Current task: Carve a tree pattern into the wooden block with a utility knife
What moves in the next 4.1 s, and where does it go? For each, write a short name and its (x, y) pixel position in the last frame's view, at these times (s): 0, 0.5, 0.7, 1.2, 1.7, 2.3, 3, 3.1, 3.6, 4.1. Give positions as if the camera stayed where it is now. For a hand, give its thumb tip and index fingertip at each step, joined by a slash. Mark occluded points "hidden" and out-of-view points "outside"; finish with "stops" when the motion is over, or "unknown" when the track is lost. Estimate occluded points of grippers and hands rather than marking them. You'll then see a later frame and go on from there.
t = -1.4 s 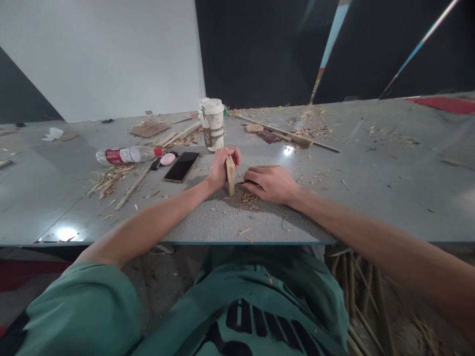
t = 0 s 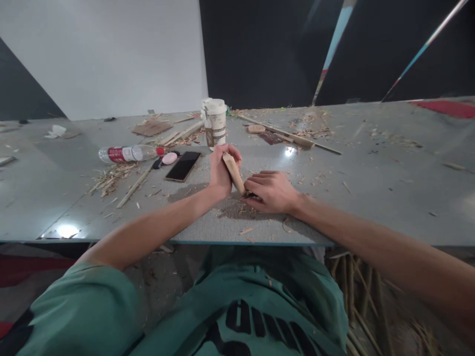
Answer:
small wooden block: (234, 173) (247, 170) (233, 183) (242, 171) (243, 175) (240, 174) (237, 172) stops
yellow and black utility knife: (250, 195) (261, 180) (265, 174) (275, 160) (281, 157) (270, 161) (253, 171) stops
left hand: (229, 142)/(233, 156) (246, 158)/(254, 160) (251, 182)/(257, 169) (247, 175)/(249, 166) (251, 184)/(247, 166) (248, 176)/(246, 159) (256, 177)/(242, 165) (256, 176)/(243, 165) (255, 169)/(241, 165) (257, 171)/(240, 164)
right hand: (241, 198)/(249, 195) (268, 164)/(264, 164) (257, 171)/(253, 168) (265, 159)/(267, 164) (264, 153)/(272, 160) (256, 163)/(271, 169) (257, 173)/(253, 172) (257, 173)/(252, 172) (255, 172)/(249, 166) (256, 174)/(250, 167)

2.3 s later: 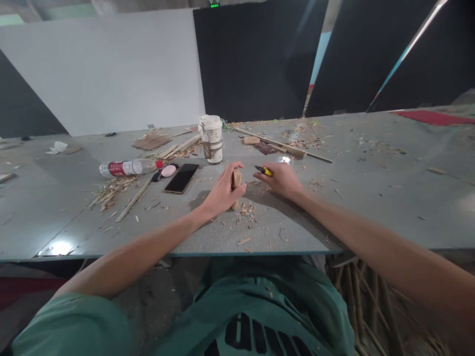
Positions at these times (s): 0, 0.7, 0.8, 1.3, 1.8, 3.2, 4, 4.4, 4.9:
yellow and black utility knife: (265, 171) (249, 181) (249, 181) (246, 178) (248, 180) (246, 176) (265, 159) (251, 177) (247, 183)
left hand: (244, 186)/(242, 170) (252, 187)/(238, 176) (252, 187)/(239, 176) (251, 179)/(237, 176) (253, 181)/(236, 175) (250, 177)/(234, 174) (244, 178)/(235, 178) (245, 182)/(244, 174) (248, 190)/(246, 176)
right hand: (252, 173)/(267, 178) (253, 183)/(249, 182) (253, 183)/(249, 182) (251, 182)/(245, 176) (252, 185)/(246, 177) (249, 182)/(245, 174) (263, 167)/(259, 160) (252, 182)/(246, 175) (250, 186)/(247, 182)

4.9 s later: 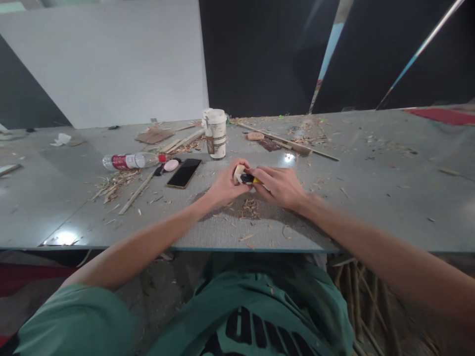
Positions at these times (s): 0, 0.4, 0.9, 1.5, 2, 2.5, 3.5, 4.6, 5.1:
yellow and black utility knife: (251, 179) (250, 179) (250, 177) (248, 176) (253, 167) (251, 175) (248, 172) (259, 178) (256, 182)
left hand: (251, 187)/(250, 172) (254, 184)/(251, 172) (255, 181)/(248, 170) (257, 179)/(246, 170) (251, 172)/(240, 168) (252, 181)/(242, 167) (256, 174)/(241, 169) (260, 187)/(244, 168) (261, 189)/(248, 172)
right hand: (254, 183)/(250, 179) (255, 182)/(251, 180) (254, 182)/(248, 176) (254, 181)/(245, 168) (256, 175)/(251, 162) (255, 179)/(248, 171) (254, 177)/(250, 169) (259, 183)/(255, 176) (257, 186)/(254, 180)

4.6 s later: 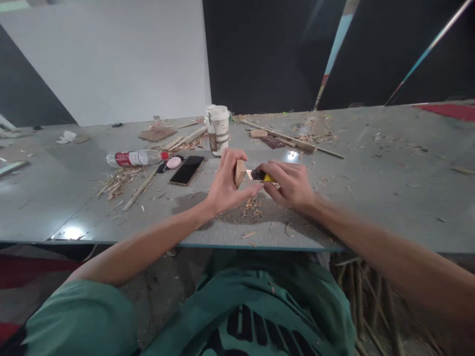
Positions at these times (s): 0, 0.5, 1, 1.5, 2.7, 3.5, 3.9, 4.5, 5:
left hand: (263, 185)/(247, 165) (264, 186)/(251, 170) (264, 187)/(254, 172) (263, 182)/(258, 168) (263, 186)/(257, 170) (263, 179)/(247, 165) (263, 184)/(249, 164) (262, 175)/(246, 169) (255, 172)/(245, 171)

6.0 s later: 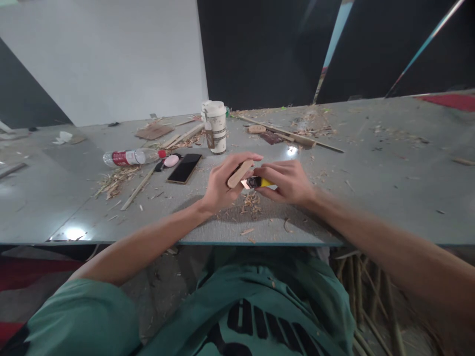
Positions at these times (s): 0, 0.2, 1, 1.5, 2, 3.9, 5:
small wooden block: (240, 174) (242, 175) (242, 177) (240, 169) (238, 162) hidden (235, 165)
yellow and black utility knife: (259, 182) (259, 183) (259, 184) (259, 183) (257, 175) (253, 171) (252, 167)
left hand: (252, 173)/(260, 160) (253, 174)/(261, 163) (254, 175)/(256, 165) (256, 174)/(249, 155) (242, 161)/(234, 143) unknown
right hand: (254, 190)/(253, 179) (256, 191)/(253, 180) (255, 192)/(253, 182) (255, 191)/(254, 180) (254, 181)/(254, 174) (258, 173)/(248, 166) (256, 172)/(251, 161)

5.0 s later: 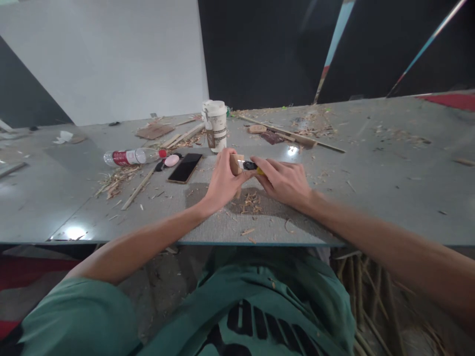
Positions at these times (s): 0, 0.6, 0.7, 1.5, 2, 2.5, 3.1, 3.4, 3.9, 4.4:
small wooden block: (236, 165) (237, 167) (237, 167) (236, 165) (236, 164) (235, 166) (233, 159) (232, 161) (234, 173) (232, 175)
yellow and black utility knife: (253, 167) (253, 169) (253, 169) (256, 166) (254, 164) (253, 164) (252, 159) (252, 158) (268, 153) (257, 169)
right hand: (257, 172)/(252, 160) (256, 175)/(253, 166) (256, 174)/(255, 167) (260, 171)/(255, 165) (256, 170)/(254, 161) (255, 170)/(253, 160) (255, 164)/(253, 156) (259, 157)/(257, 151) (267, 157)/(266, 156) (257, 173)/(256, 170)

